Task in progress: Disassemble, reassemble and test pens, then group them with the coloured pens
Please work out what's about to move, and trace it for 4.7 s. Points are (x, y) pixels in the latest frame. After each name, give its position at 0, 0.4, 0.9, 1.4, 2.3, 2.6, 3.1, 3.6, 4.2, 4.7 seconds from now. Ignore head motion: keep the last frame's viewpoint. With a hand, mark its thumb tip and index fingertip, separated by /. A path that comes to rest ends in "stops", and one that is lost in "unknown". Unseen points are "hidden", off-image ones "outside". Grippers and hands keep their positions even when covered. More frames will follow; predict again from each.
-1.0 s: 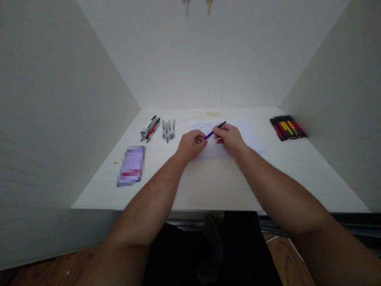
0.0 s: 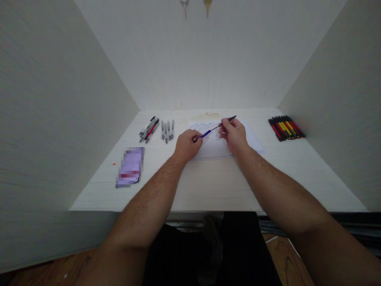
blue pen barrel: (202, 136) (203, 136) (201, 136) (197, 143) stops
black pen grip section: (229, 120) (230, 120) (233, 120) (227, 122) (225, 121) (226, 122) (208, 143) stops
thin ink refill: (215, 128) (216, 128) (220, 126) (215, 131) (210, 131) (205, 128) (197, 125) (207, 129) (208, 130) (204, 128)
right hand: (222, 117)/(224, 122) (225, 115)/(226, 121) (227, 115)/(228, 121) (221, 119)/(223, 124) (221, 118)/(218, 121) (221, 120)/(219, 123) (205, 144)/(209, 137) (212, 128)/(212, 127) (221, 122)/(222, 124) (215, 140)/(215, 141)

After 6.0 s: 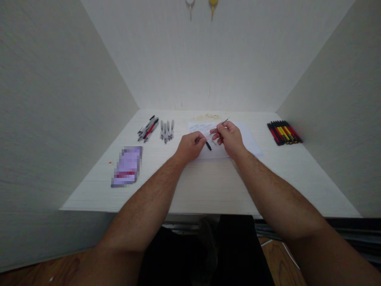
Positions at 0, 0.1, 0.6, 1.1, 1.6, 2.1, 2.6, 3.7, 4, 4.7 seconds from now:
thin ink refill: (219, 126) (222, 125) (219, 133) (218, 139) stops
left hand: (205, 139)/(204, 143) (204, 139)/(203, 143) (188, 134)/(189, 134) (190, 142)/(191, 140) (190, 141)/(191, 140) (190, 142)/(191, 139) (190, 141)/(191, 139) (190, 142)/(191, 140) (193, 138)/(191, 141) (196, 144)/(194, 142)
right hand: (216, 124)/(218, 129) (219, 121)/(222, 127) (221, 135)/(221, 137) (237, 132)/(235, 133) (237, 132)/(235, 132) (237, 132)/(234, 133) (237, 132)/(234, 133) (236, 132)/(234, 133) (236, 132)/(234, 134) (222, 135)/(223, 136)

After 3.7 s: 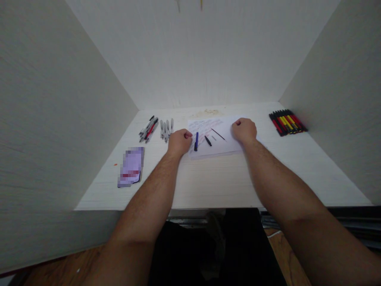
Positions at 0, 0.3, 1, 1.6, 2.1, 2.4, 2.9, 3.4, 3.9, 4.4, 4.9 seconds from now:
thin ink refill: (218, 134) (218, 134) (218, 134) (218, 132) (218, 131) (220, 123) (222, 118) (222, 117) (213, 122) (214, 124) (213, 126)
left hand: (190, 139)/(191, 137) (193, 135)/(191, 138) (196, 141)/(194, 138) (196, 141)/(194, 139) (195, 141)/(195, 138) (196, 139)/(197, 136) (204, 137)/(203, 137) (206, 140)/(206, 140) stops
right hand: (237, 125)/(235, 127) (236, 126)/(235, 127) (222, 130)/(223, 131) (222, 132)/(222, 134) (222, 131)/(223, 133) (222, 124)/(222, 127) (218, 120)/(222, 120) (221, 114)/(225, 119) (214, 122)/(213, 122) (215, 120)/(217, 122) (213, 122)/(218, 125)

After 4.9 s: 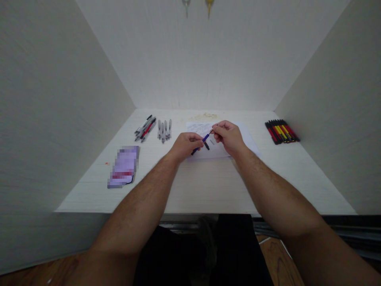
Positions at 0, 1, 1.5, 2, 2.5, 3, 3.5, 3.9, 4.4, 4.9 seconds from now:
thin ink refill: (212, 130) (211, 131) (211, 129) (203, 122) (202, 123) (203, 122) (204, 124) (205, 124) (207, 126) (211, 131)
small metal pen spring: (212, 143) (212, 143) (212, 143) (212, 141) hidden hidden hidden (214, 133) (220, 126) (221, 123)
left hand: (204, 144)/(204, 143) (203, 143)/(204, 144) (203, 142)/(205, 143) (201, 137)/(201, 136) (200, 136)/(201, 137) (200, 136)/(201, 137) (201, 138)/(202, 138) (201, 139)/(201, 138) (201, 140)/(202, 139) (202, 143)/(203, 144)
right hand: (212, 126)/(217, 130) (211, 127)/(211, 131) (211, 129)/(209, 129) (213, 137)/(212, 136) (213, 139)/(212, 141) (213, 140)/(213, 141) (211, 141)/(213, 141) (216, 133)/(213, 131) (221, 124)/(222, 122) (224, 118)/(226, 120)

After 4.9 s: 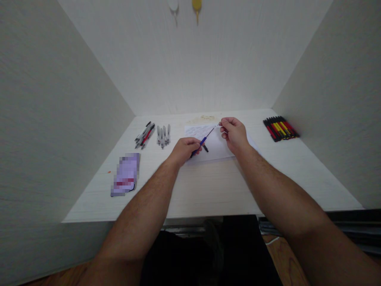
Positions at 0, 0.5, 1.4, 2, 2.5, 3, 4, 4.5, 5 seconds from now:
black pen grip section: (205, 148) (205, 148) (205, 148) (205, 148) (205, 148) (205, 145) (209, 143) (210, 131) (209, 131)
thin ink refill: (209, 133) (210, 134) (208, 136) (208, 134) (205, 129) (200, 125) (201, 126) (204, 128) (206, 129)
small metal pen spring: (218, 125) (216, 126) (209, 133) (210, 132) (207, 125) (201, 120) (203, 121) (205, 124) (208, 125)
right hand: (221, 120)/(223, 121) (218, 122)/(220, 124) (208, 131)/(210, 134) (210, 128)/(211, 130) (210, 130)/(210, 129) (204, 147)/(207, 145) (211, 143)/(209, 141) (209, 131)/(211, 132) (209, 131)/(211, 132)

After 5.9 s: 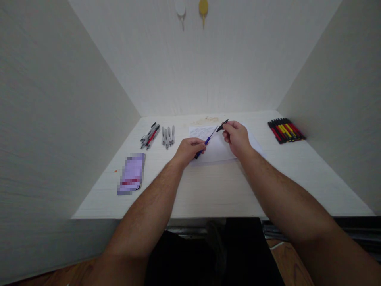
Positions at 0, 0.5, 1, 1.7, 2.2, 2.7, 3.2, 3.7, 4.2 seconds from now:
black pen grip section: (223, 126) (219, 132) stops
thin ink refill: (213, 133) (205, 127) (213, 131) hidden hidden hidden hidden hidden hidden
small metal pen spring: (215, 129) (206, 122) hidden hidden hidden hidden hidden hidden hidden
right hand: (222, 125)/(225, 127) (217, 132)/(220, 130) (217, 130)/(218, 128) (215, 128)/(217, 131) stops

